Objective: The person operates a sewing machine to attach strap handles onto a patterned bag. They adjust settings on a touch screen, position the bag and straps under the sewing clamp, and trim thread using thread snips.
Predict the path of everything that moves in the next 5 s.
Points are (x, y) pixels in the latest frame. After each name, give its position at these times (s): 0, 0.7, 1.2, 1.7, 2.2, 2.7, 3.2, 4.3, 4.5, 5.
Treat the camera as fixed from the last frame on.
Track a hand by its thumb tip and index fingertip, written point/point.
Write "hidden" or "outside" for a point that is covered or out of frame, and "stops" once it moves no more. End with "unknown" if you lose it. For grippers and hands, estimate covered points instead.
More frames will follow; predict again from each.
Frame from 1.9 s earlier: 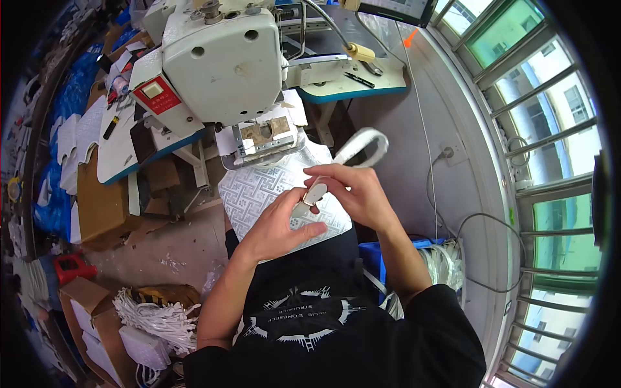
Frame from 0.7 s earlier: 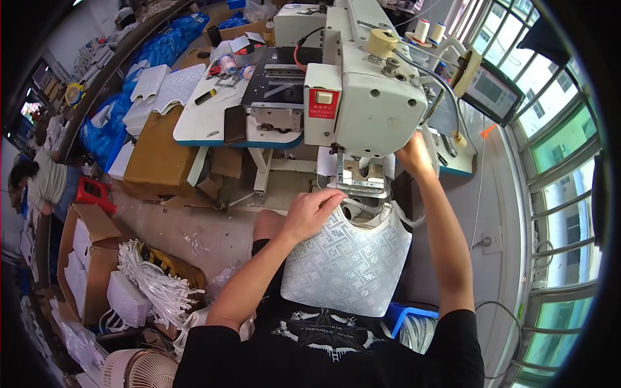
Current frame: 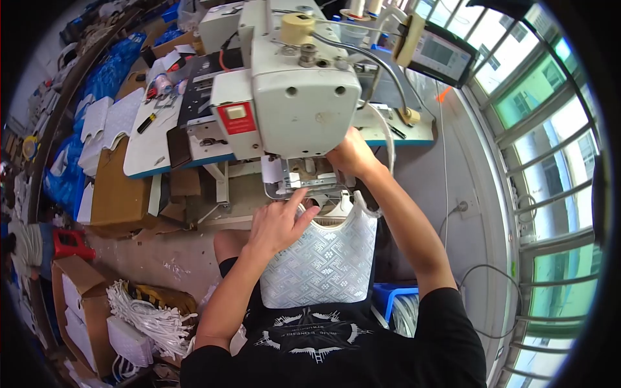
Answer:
silver-white patterned bag: (318, 257) (335, 255) (328, 254) (325, 262) (321, 259) (326, 246) (316, 237) (315, 238) (316, 237) (321, 236)
white strap handle: (387, 131) (382, 126) (381, 129) (403, 142) (407, 139) (404, 135) (401, 133) (395, 129) (393, 133) (398, 130)
left hand: (314, 210)/(302, 190) (316, 206)/(298, 194) (313, 205)/(300, 198) (311, 208)/(301, 193) (266, 212)/(264, 220) (262, 192)/(259, 205) (269, 183)/(255, 195) (274, 182)/(262, 195) (275, 183)/(264, 193) (282, 187)/(269, 171)
right hand: (324, 148)/(316, 139) (315, 149)/(313, 142) (316, 150)/(309, 141) (325, 234)/(329, 225) (327, 219)/(339, 208) (332, 201)/(354, 190) (336, 193)/(355, 179) (336, 193)/(351, 179) (336, 193)/(350, 179) (320, 138)/(318, 128)

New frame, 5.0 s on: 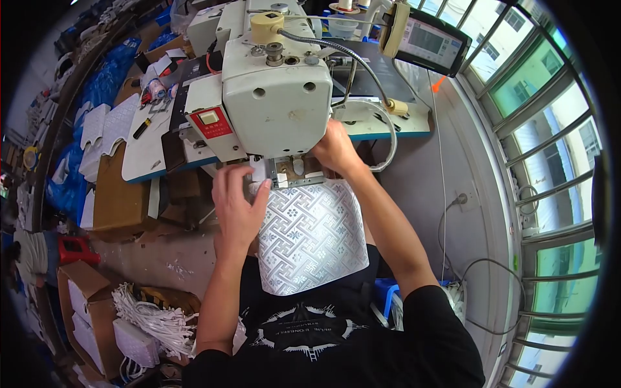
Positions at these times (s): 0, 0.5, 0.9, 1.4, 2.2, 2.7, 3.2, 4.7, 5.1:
silver-white patterned bag: (310, 234) (315, 234) (316, 234) (311, 236) (312, 234) (307, 236) (300, 231) (310, 222) (305, 219)
white strap handle: (388, 122) (385, 119) (378, 124) (375, 125) (382, 124) (367, 132) (363, 132) (375, 119) (356, 155)
left hand: (269, 186)/(255, 171) (310, 185)/(295, 158) (309, 184)/(295, 158) (296, 195)/(291, 170) (298, 194)/(292, 171) (302, 195)/(292, 172) (304, 197)/(292, 174) (292, 193)/(283, 168) (288, 193)/(282, 166)
right hand: (307, 135)/(305, 125) (310, 142)/(306, 134) (310, 151)/(302, 141) (308, 163)/(300, 152) (300, 157)/(301, 152) (299, 160)/(295, 148) (303, 158)/(299, 149) (305, 160)/(308, 153) (308, 154)/(309, 144)

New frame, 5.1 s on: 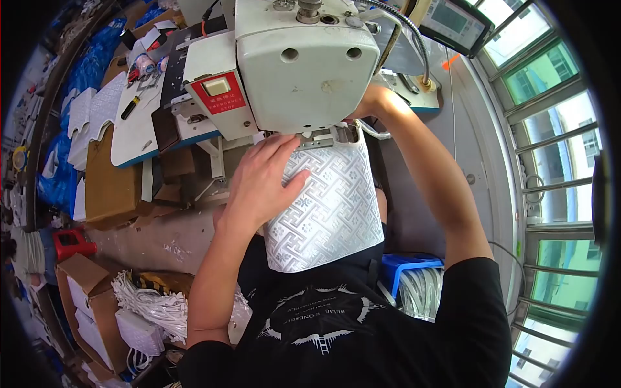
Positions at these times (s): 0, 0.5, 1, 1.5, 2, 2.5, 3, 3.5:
silver-white patterned bag: (322, 202) (330, 210) (326, 211) (327, 218) (333, 216) (369, 231) (362, 229) (356, 228)
white strap handle: (378, 133) (406, 94) (485, 132) (485, 132) (485, 132) (446, 174) (433, 167) (421, 162)
black thread snips: (408, 83) (408, 83) (408, 83) (408, 83) (408, 83) (408, 83) (396, 90) hidden
left hand: (303, 173)/(295, 143) (296, 188)/(289, 152) (291, 268)/(257, 223) (315, 280)/(270, 228) (315, 281)/(269, 231) (333, 287)/(308, 232) unknown
right hand: (321, 128)/(320, 117) (313, 140)/(310, 125) (372, 130)/(369, 98) (390, 76)/(373, 43) (386, 156)/(377, 131) (420, 100)/(416, 94) (395, 94)/(396, 88) (406, 138)/(396, 133)

